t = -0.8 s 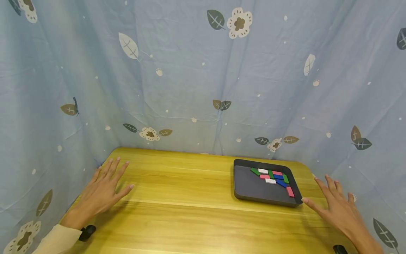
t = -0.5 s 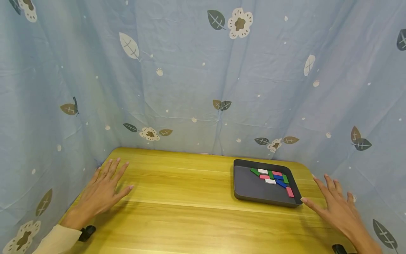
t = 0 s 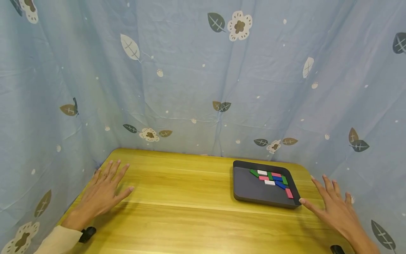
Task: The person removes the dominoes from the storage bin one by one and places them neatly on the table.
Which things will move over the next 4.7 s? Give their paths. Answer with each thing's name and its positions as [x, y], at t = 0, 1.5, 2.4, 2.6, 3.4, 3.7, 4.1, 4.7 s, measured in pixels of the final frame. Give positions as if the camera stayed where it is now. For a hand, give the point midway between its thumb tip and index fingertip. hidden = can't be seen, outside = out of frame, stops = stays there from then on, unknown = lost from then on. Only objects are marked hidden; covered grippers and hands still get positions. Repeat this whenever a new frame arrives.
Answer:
left hand: [128, 175] [161, 182] [180, 183] [187, 182] [216, 172] [231, 171] [243, 168] [262, 172]
right hand: [306, 187] [298, 192] stops

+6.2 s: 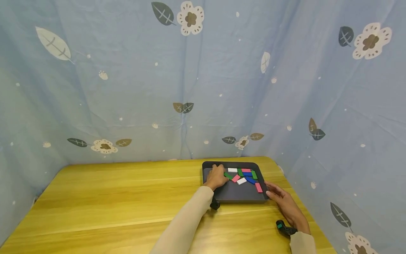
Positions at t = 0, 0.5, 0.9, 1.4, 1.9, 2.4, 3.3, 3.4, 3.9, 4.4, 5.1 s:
green domino: [228, 176] [232, 180] [232, 181] [233, 182] [233, 182] [231, 178] [211, 177] [207, 176] [189, 178] [166, 182] [145, 186]
left hand: [225, 176] [229, 184] [230, 182] [231, 182] [231, 183] [229, 179] [209, 177] [205, 178] [186, 178] [164, 182] [142, 186]

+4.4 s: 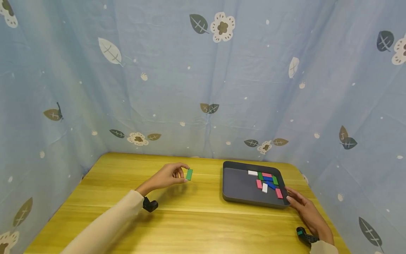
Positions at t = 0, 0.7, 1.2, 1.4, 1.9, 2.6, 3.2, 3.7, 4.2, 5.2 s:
green domino: [189, 174] [170, 176] [159, 177] [156, 178] [151, 179] stops
left hand: [187, 175] [167, 177] [156, 177] [153, 178] [148, 179] [146, 181] [146, 180] [156, 171] [177, 166] [228, 172]

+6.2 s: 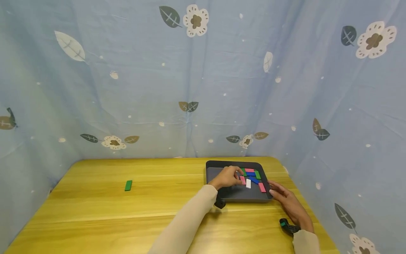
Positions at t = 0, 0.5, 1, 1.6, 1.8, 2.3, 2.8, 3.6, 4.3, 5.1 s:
pink domino: [243, 180] [243, 180] [244, 183] [242, 183] [242, 182] [240, 181] [233, 177] [217, 170] [199, 168] [175, 169]
left hand: [241, 180] [244, 183] [245, 185] [242, 184] [241, 184] [239, 184] [232, 178] [217, 173] [198, 170] [174, 171]

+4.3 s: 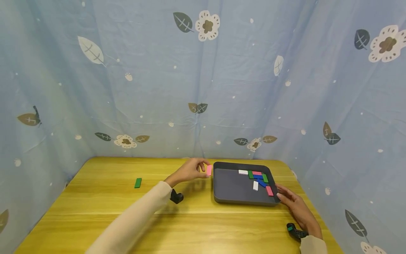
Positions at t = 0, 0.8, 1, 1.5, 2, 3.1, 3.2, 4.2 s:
pink domino: [209, 170] [185, 171] [179, 171] [166, 173] [156, 176] [149, 182] stops
left hand: [208, 172] [183, 173] [178, 173] [165, 174] [155, 177] [148, 182] [148, 183] [170, 172]

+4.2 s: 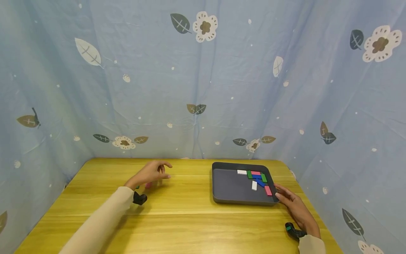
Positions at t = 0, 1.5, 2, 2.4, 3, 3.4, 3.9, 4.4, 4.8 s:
left hand: [169, 173] [227, 171] [238, 174] [244, 178] [253, 180] [253, 181] [253, 186] stops

